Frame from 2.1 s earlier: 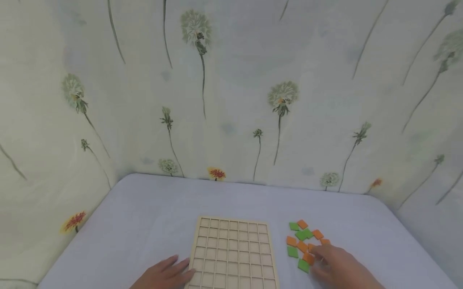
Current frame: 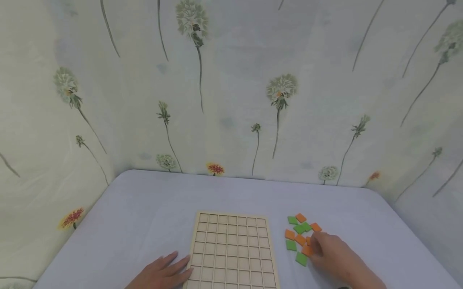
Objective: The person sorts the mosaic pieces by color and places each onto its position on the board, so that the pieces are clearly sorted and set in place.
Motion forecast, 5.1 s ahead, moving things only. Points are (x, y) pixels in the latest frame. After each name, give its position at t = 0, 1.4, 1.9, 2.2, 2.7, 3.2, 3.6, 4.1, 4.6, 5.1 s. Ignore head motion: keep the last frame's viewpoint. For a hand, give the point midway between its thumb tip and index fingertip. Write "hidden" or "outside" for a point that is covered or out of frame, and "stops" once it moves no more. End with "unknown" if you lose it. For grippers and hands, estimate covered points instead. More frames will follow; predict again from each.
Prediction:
orange square mosaic tile: (307, 250) (306, 251) (304, 248) (301, 246) (291, 246) (278, 246) (269, 247) (256, 242) (242, 236) (228, 231)
right hand: (317, 250) (313, 250) (309, 247) (307, 245) (300, 249) (289, 248) (276, 247) (264, 241) (250, 236) (238, 228)

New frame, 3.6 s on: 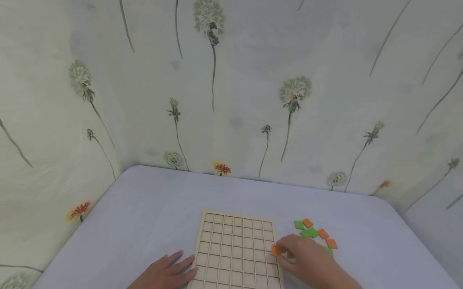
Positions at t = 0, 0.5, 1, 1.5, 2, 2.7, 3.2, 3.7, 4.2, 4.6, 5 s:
orange square mosaic tile: (276, 250) (263, 246) (249, 238) (235, 233) (231, 229) stops
right hand: (284, 251) (271, 245) (257, 238) (245, 230) (240, 225) (237, 226) (238, 227) (243, 229) (247, 233) (258, 236) (276, 239)

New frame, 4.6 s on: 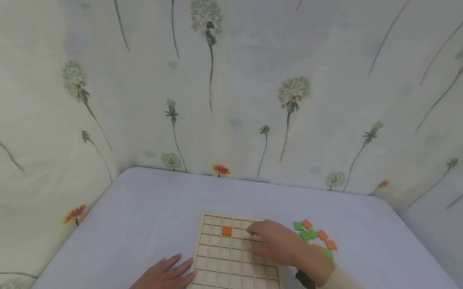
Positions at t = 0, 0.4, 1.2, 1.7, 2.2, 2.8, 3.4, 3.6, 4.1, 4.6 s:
right hand: (258, 237) (276, 240) (296, 242) (300, 238) (299, 239) (301, 238) stops

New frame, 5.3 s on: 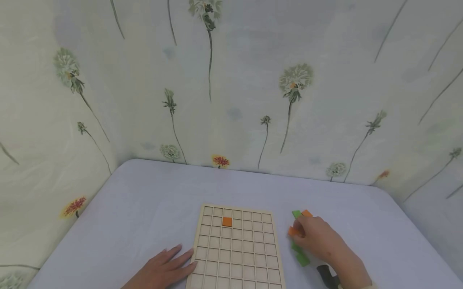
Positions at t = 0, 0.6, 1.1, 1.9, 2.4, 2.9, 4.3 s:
orange square mosaic tile: (293, 232) (281, 232) (272, 233) (260, 231) (253, 228) (245, 226) (237, 223)
right hand: (300, 231) (289, 231) (279, 232) (268, 230) (260, 227) (254, 225) (246, 220)

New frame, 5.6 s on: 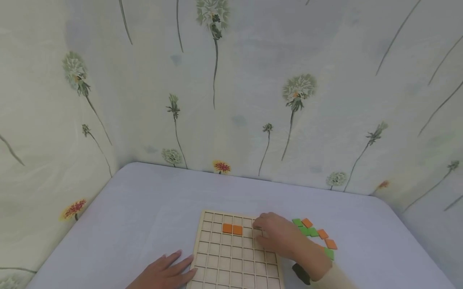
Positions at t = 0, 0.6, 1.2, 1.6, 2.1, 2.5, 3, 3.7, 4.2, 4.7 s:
right hand: (263, 230) (275, 237) (286, 241) (292, 242) (302, 240) (305, 242) (308, 245) (310, 250) stops

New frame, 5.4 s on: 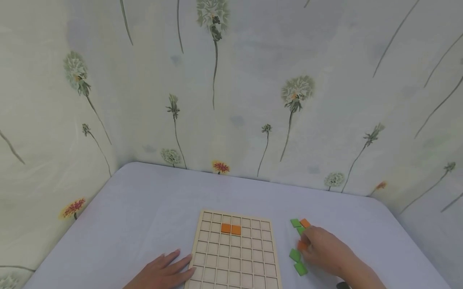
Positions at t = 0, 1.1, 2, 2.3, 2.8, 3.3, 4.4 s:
orange square mosaic tile: (302, 246) (297, 244) (291, 240) (287, 239) (281, 238) (275, 236) (259, 232)
right hand: (309, 244) (304, 243) (296, 240) (292, 239) (288, 239) (281, 236) (266, 231)

